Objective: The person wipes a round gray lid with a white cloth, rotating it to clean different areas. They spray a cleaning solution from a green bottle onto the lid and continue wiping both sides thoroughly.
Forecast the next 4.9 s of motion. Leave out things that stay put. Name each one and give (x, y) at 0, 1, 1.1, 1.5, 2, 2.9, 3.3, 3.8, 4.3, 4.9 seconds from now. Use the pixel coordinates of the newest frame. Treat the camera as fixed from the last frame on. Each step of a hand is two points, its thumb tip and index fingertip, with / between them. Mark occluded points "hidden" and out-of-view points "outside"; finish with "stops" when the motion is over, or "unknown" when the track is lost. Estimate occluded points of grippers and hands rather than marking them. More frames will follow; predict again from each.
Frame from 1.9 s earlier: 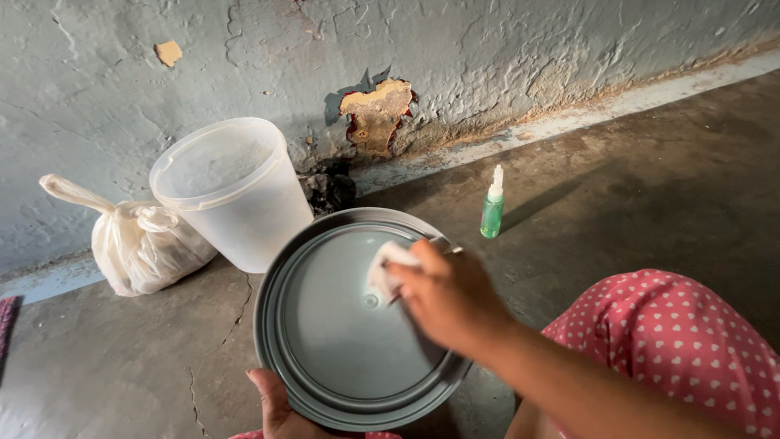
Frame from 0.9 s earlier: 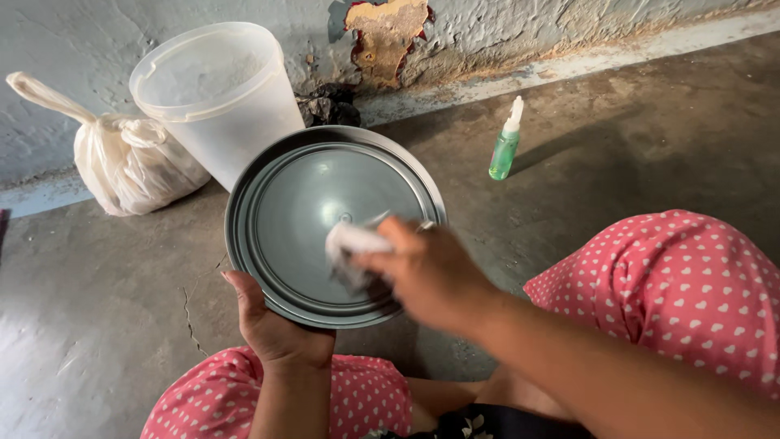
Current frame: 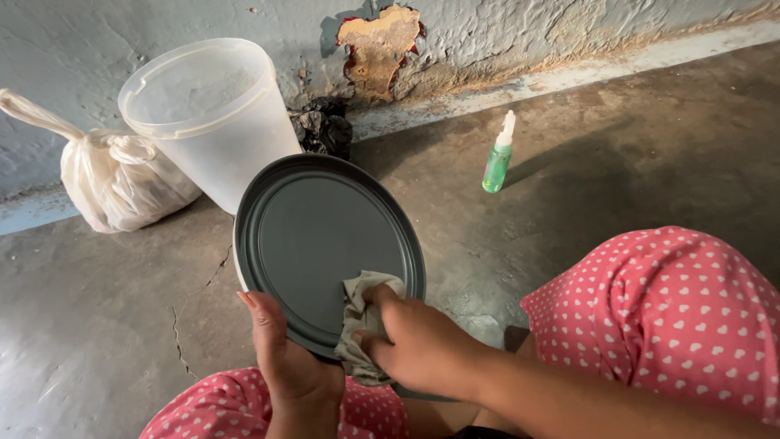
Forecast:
round gray lid: (329, 259) (396, 271) (394, 271) (384, 285) (390, 292) (412, 282) (406, 280) (405, 278) (412, 287) (420, 284)
white cloth: (364, 322) (381, 265) (379, 261) (434, 232) (389, 253) (406, 227) (430, 207) (432, 199) (406, 217) (437, 193)
left hand: (247, 298)/(278, 256) (377, 335)/(362, 253) (370, 334)/(358, 254) (358, 313)/(340, 259) (373, 318)/(368, 278) (383, 317)/(379, 273) (362, 323)/(365, 271) (368, 323)/(366, 270) (375, 322)/(379, 275) (388, 329)/(386, 276)
right hand: (359, 338)/(370, 294) (397, 289)/(373, 247) (400, 297)/(368, 254) (450, 219)/(450, 196) (416, 273)/(384, 236) (449, 236)/(419, 203) (449, 217)/(412, 186) (454, 212)/(419, 181) (438, 229)/(405, 205) (443, 211)/(422, 180)

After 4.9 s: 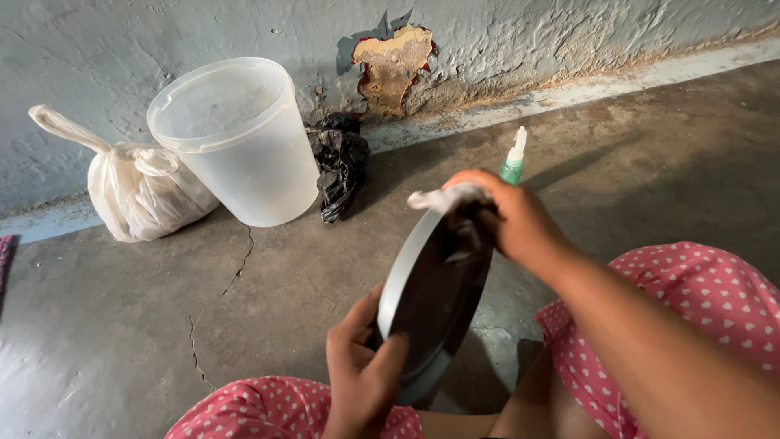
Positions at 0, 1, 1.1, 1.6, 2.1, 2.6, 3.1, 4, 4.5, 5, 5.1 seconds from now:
round gray lid: (435, 295) (373, 285) (387, 278) (406, 287) (405, 289) (361, 275) (356, 277) (422, 296) (422, 303) (429, 294) (435, 298)
white cloth: (453, 205) (363, 320) (369, 290) (371, 307) (362, 330) (371, 334) (368, 320) (370, 342) (380, 353) (394, 319) (398, 305)
left hand: (403, 340)/(401, 286) (278, 308)/(307, 282) (293, 305)/(321, 273) (307, 305)/(341, 283) (298, 303)/(343, 282) (255, 309)/(293, 278) (256, 310)/(295, 280) (323, 302)/(353, 284) (336, 305)/(360, 289) (353, 301)/(367, 283) (373, 321)/(371, 284)
right hand: (459, 222)/(439, 192) (355, 376)/(342, 341) (376, 317)/(356, 300) (372, 345)/(351, 317) (394, 339)/(366, 313) (398, 347)/(386, 332) (395, 366)/(392, 353) (392, 334)/(376, 337) (399, 346)/(373, 328) (364, 284)/(367, 282) (367, 263)/(372, 261)

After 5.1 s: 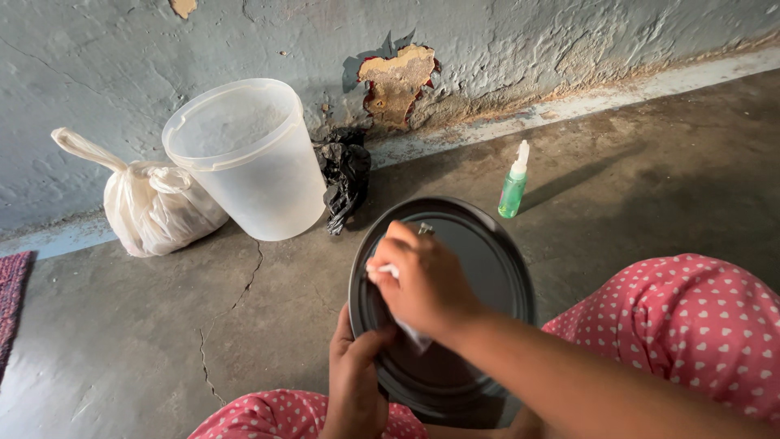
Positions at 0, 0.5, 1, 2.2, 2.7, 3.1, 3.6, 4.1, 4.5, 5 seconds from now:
round gray lid: (441, 305) (416, 310) (347, 288) (366, 280) (373, 284) (407, 291) (422, 291) (432, 314) (435, 309) (369, 286)
white cloth: (405, 311) (463, 268) (455, 323) (456, 373) (446, 393) (382, 379) (351, 323) (368, 331) (366, 266) (427, 251)
left hand: (381, 327)/(379, 291) (350, 350)/(352, 305) (300, 343)/(295, 321) (281, 308)/(298, 282) (288, 311)/(309, 286) (311, 306)/(351, 295) (306, 305)/(363, 288) (322, 296)/(378, 296) (334, 293)/(370, 278) (261, 309)/(315, 278)
right hand: (375, 271)/(380, 269) (452, 222)/(452, 221) (429, 292)/(421, 288) (410, 364)/(399, 350) (405, 373)/(392, 362) (351, 340)/(356, 334) (357, 341)/(340, 295) (378, 332)/(370, 318) (371, 253)/(365, 253) (440, 253)/(441, 251)

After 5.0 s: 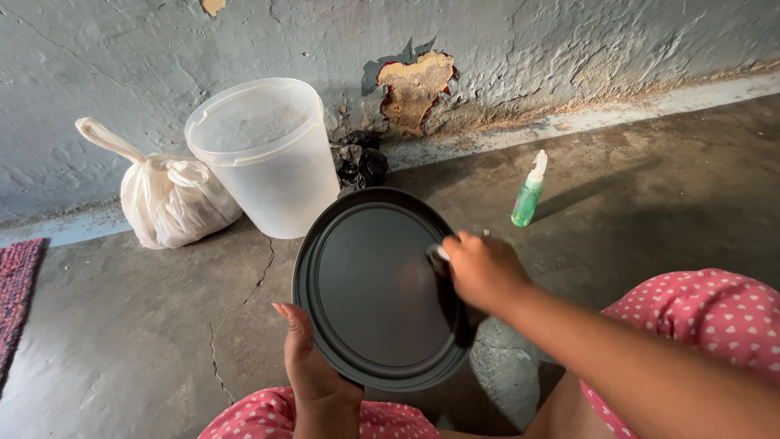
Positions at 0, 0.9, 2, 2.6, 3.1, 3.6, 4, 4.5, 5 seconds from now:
round gray lid: (384, 289) (397, 286) (407, 303) (430, 318) (374, 307) (413, 267) (390, 278) (396, 282) (396, 315)
white cloth: (440, 256) (407, 333) (427, 262) (438, 257) (393, 343) (503, 274) (484, 286) (479, 281) (409, 350)
left hand: (277, 308)/(329, 279) (300, 314)/(321, 291) (308, 317)/(346, 293) (334, 307)/(369, 290) (288, 317)/(322, 296) (339, 304)/(340, 312) (320, 307)/(340, 296) (334, 314)/(344, 313) (355, 307)/(360, 295)
right hand: (453, 259)/(454, 257) (399, 299)/(401, 271) (445, 296)/(416, 255) (454, 291)/(431, 262) (423, 376)/(405, 364) (494, 257)/(497, 266) (480, 250)/(466, 264) (467, 249)/(472, 273) (401, 385)/(427, 356)

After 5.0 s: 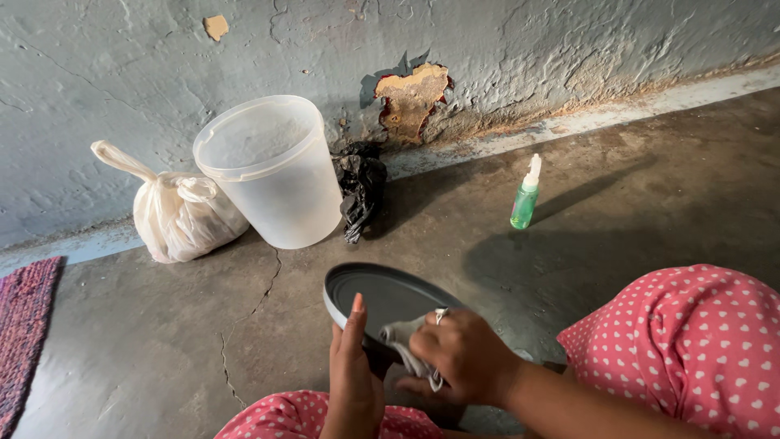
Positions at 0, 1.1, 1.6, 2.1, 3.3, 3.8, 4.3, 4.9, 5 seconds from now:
round gray lid: (396, 315) (452, 295) (462, 311) (474, 322) (475, 340) (471, 320) (470, 328) stops
white cloth: (408, 348) (400, 251) (413, 253) (408, 259) (404, 281) (437, 237) (408, 279) (435, 255) (440, 257)
left hand: (356, 308)/(362, 296) (331, 274)/(382, 262) (363, 269)/(406, 271) (378, 288)/(402, 282) (378, 315)/(386, 318) (382, 281)/(397, 270) (383, 291)/(406, 296) (387, 299)/(401, 278) (390, 297)/(401, 274)
right hand: (401, 380)/(426, 353) (392, 311)/(372, 281) (418, 251)/(398, 241) (405, 254)/(409, 249) (396, 276)/(398, 271) (425, 234)/(434, 222) (396, 264)/(400, 263) (426, 242)/(437, 240) (430, 240)/(440, 240)

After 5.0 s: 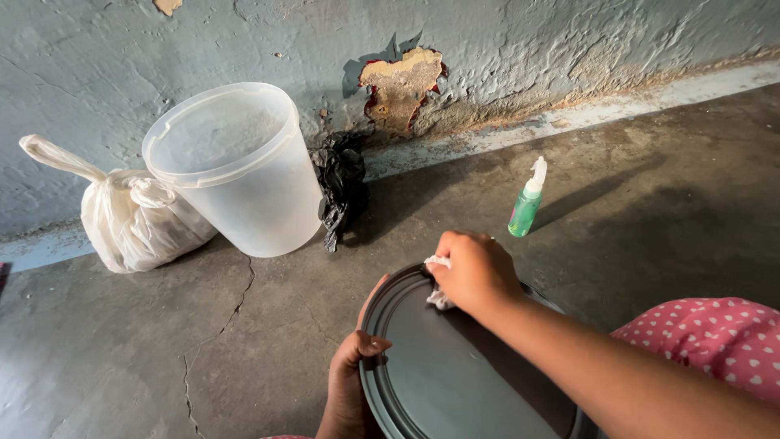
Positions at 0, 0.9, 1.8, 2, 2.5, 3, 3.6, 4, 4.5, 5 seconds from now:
round gray lid: (473, 372) (459, 387) (447, 350) (463, 362) (479, 341) (478, 343) (469, 347) (458, 339) (452, 334) (384, 312)
white cloth: (439, 280) (394, 340) (460, 268) (435, 270) (457, 256) (461, 254) (444, 254) (370, 303) (412, 258) (421, 258)
left hand: (380, 337)/(393, 300) (363, 318)/(388, 312) (405, 365)/(394, 267) (401, 341)/(399, 273) (396, 356)/(423, 319) (397, 329)/(417, 316) (375, 332)/(395, 308) (355, 338)/(376, 318) (369, 349)/(384, 321) (314, 345)/(320, 297)
right hand: (426, 261)/(438, 260) (375, 342)/(383, 315) (454, 244)/(464, 233) (422, 259)/(430, 249) (428, 237)/(451, 230) (432, 233)/(455, 216) (422, 232)/(458, 218) (388, 336)/(357, 305) (410, 290)/(407, 253) (407, 292)/(431, 262)

